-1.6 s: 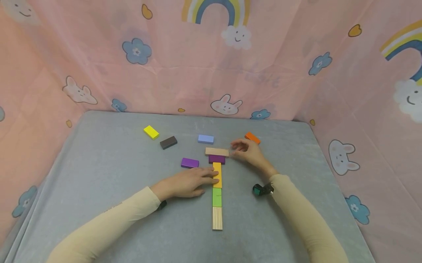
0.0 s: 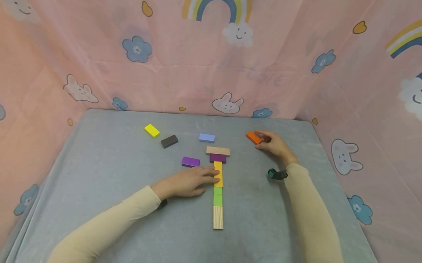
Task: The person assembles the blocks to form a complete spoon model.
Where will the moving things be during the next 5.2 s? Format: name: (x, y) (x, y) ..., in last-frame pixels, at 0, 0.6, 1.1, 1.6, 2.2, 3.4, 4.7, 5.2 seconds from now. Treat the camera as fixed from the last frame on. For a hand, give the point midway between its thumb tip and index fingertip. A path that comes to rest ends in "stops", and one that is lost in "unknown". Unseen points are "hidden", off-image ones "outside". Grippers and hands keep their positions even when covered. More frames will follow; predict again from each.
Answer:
orange block: (255, 137) (254, 137) (254, 138) (256, 138) (250, 137) (233, 139) stops
right hand: (260, 138) (259, 138) (259, 138) (262, 138) (257, 137) (239, 140) (237, 143) (237, 143)

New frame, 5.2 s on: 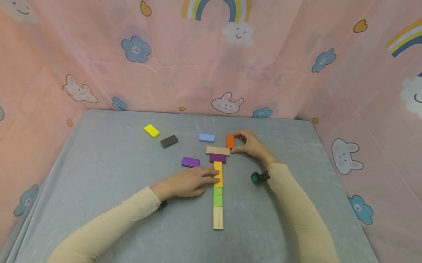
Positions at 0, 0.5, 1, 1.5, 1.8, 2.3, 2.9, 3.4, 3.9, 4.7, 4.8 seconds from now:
right hand: (237, 143) (237, 143) (237, 143) (237, 143) (237, 143) (237, 142) (233, 151) (227, 172) stops

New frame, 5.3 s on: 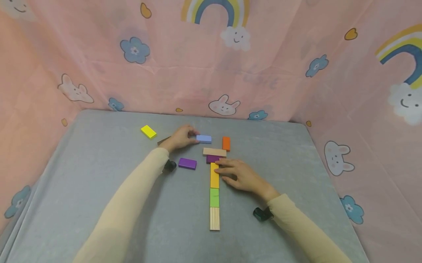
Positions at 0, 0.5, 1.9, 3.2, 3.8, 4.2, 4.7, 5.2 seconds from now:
light blue block: (204, 139) (212, 141) (215, 145) stops
left hand: (205, 138) (213, 140) (216, 143) (200, 149) (191, 160) (191, 163) (190, 163) (194, 158)

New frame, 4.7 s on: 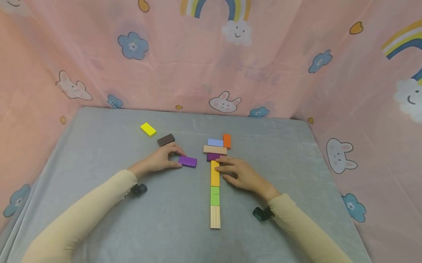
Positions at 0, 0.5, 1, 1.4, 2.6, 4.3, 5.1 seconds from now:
bright purple block: (188, 161) (192, 157) (207, 136) (214, 134) (216, 136) stops
left hand: (190, 161) (194, 156) (209, 136) (216, 133) (218, 134) stops

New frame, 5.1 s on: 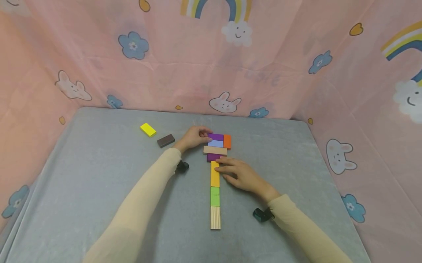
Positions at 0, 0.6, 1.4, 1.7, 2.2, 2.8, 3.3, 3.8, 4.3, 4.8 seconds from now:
dark brown block: (166, 140) (166, 140) (166, 140) (166, 140) (166, 140) (166, 141) (167, 141) (168, 142) (184, 137) (198, 137)
left hand: (218, 136) (218, 136) (217, 135) (208, 131) (176, 131) (174, 140) (175, 142) (175, 141) (190, 138) (204, 137)

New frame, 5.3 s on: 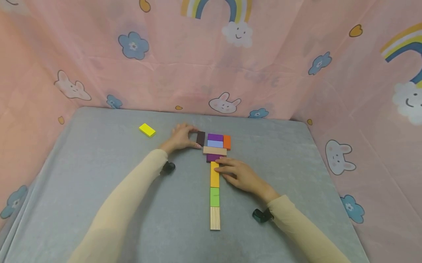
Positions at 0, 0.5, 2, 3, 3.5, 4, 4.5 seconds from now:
left hand: (206, 138) (206, 138) (209, 139) (206, 138) (170, 124) (152, 127) (152, 128)

